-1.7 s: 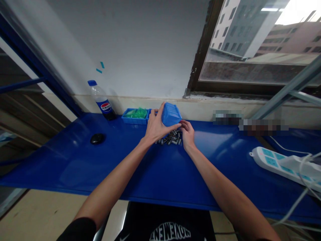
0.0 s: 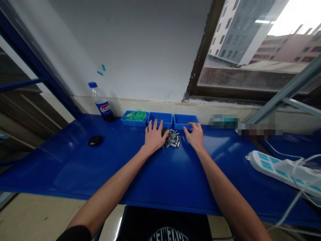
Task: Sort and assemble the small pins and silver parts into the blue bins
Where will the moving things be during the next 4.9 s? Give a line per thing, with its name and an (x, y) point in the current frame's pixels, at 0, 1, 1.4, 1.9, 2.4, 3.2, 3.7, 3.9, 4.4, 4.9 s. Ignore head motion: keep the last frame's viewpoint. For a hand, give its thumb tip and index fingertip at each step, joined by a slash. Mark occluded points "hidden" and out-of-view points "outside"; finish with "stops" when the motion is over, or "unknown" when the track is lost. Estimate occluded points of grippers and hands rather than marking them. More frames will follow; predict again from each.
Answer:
blue plastic bin: (134, 118) (134, 118) (134, 118) (133, 119) (129, 116) (145, 120) (166, 121) (170, 124) (171, 127) (172, 128)
pile of pins and silver parts: (172, 139) (170, 138) (160, 138) (163, 142) stops
left hand: (169, 131)/(162, 121) (164, 131)/(163, 127) (154, 129)/(153, 133) (142, 132)/(142, 133) (145, 126)/(145, 119) (159, 130)/(154, 120) (169, 137)/(158, 111) (171, 139)/(164, 112) (170, 141)/(165, 115) (171, 141)/(169, 117)
right hand: (184, 127)/(187, 124) (180, 130)/(182, 136) (165, 130)/(166, 133) (143, 124)/(142, 122) (143, 123)/(143, 122) (152, 121)/(157, 112) (176, 116)/(162, 117) (180, 120)/(167, 123) (180, 124)/(175, 135) (183, 127)/(179, 134)

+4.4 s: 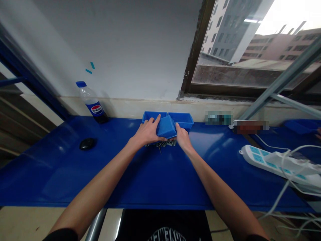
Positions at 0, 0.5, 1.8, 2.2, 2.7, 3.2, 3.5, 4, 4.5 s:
blue plastic bin: (167, 127) (167, 128) hidden (126, 111) (129, 119) stops
small green bag of parts: hidden hidden (174, 156) (174, 156) (174, 156) (174, 156) (174, 156) (170, 153) (169, 146)
right hand: (176, 123)/(171, 134) (179, 125)/(175, 133) (155, 131)/(154, 123) (139, 122)/(138, 120) (140, 125)/(138, 124) (159, 120)/(156, 117) (176, 124)/(175, 123) (168, 136)/(169, 129) (169, 126)/(168, 129)

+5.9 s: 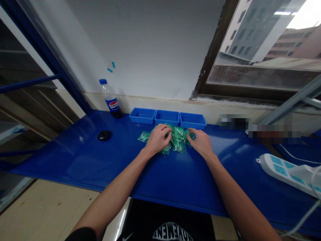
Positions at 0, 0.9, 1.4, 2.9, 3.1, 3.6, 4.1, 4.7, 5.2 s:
small green bag of parts: hidden (178, 130) (169, 130) (141, 114) (141, 114) (141, 114) hidden hidden hidden
small green bag of parts: hidden hidden hidden (190, 137) (191, 134) (172, 122) (149, 114) hidden hidden
small green bag of parts: hidden hidden hidden hidden hidden hidden (184, 134) (180, 125) (170, 124)
left hand: (171, 133)/(174, 133) (177, 133)/(174, 135) (172, 130)/(166, 138) (167, 120)/(169, 126) (168, 121)/(169, 127) (170, 126)/(168, 133) (151, 114)/(152, 119) (167, 122)/(168, 123) (167, 123)/(165, 130)
right hand: (189, 135)/(188, 129) (182, 131)/(187, 124) (174, 131)/(178, 128) (192, 143)/(190, 136) (194, 135)/(191, 131) (173, 123)/(175, 121) (187, 140)/(183, 133) (183, 124)/(181, 123) (176, 121)/(177, 123)

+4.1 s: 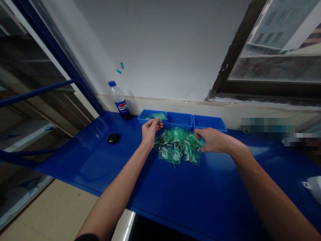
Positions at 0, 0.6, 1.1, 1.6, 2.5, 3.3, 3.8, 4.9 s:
small green bag of parts: (199, 141) (194, 131) (182, 129) hidden hidden hidden hidden hidden
small green bag of parts: hidden hidden hidden (192, 139) (192, 133) (184, 130) (170, 119) hidden
small green bag of parts: (192, 156) (192, 156) (192, 156) (192, 156) (192, 156) (192, 156) (192, 156) (193, 141)
left hand: (161, 118)/(162, 122) (179, 127)/(180, 128) (179, 129)/(176, 137) (163, 119)/(166, 121) (183, 132)/(183, 133) (181, 133)/(178, 140) (167, 121)/(166, 126) (182, 130)/(182, 131)
right hand: (202, 148)/(198, 140) (198, 130)/(196, 128) (189, 127)/(191, 128) (190, 143)/(196, 138) (195, 129)/(199, 125) (187, 133)/(193, 129) (193, 147)/(199, 142) (190, 141)/(192, 135)

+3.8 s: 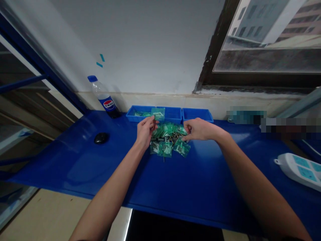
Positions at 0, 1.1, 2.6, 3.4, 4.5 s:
small green bag of parts: (182, 148) (181, 134) hidden hidden hidden
small green bag of parts: hidden hidden (187, 119) (165, 121) hidden
left hand: (155, 116)/(154, 121) (170, 123)/(171, 125) (159, 116)/(164, 117) (164, 119)/(162, 128) (158, 118)/(161, 120)
right hand: (182, 140)/(188, 134) (179, 134)/(181, 128) (187, 122)/(181, 117) (175, 120)/(175, 117) (166, 153)/(166, 142)

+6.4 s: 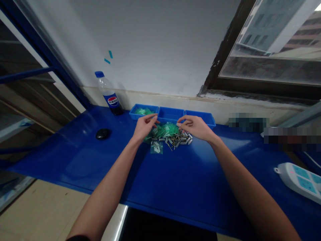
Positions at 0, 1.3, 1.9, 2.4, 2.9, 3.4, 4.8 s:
small green bag of parts: (156, 147) (170, 126) (147, 114) hidden hidden hidden hidden
small green bag of parts: (144, 137) (144, 137) (144, 137) (146, 135) (167, 128) (162, 124) hidden
left hand: (160, 117)/(160, 117) (169, 129)/(166, 135) (153, 117)/(155, 120) (147, 137)/(150, 125) (172, 133)/(168, 115) (162, 119)/(160, 126) (171, 126)/(167, 127)
right hand: (178, 125)/(177, 124) (174, 126)/(173, 118) (176, 120)/(176, 120) (176, 122)/(175, 121) (172, 128)/(171, 126) (176, 122)/(177, 124) (173, 129)/(177, 133)

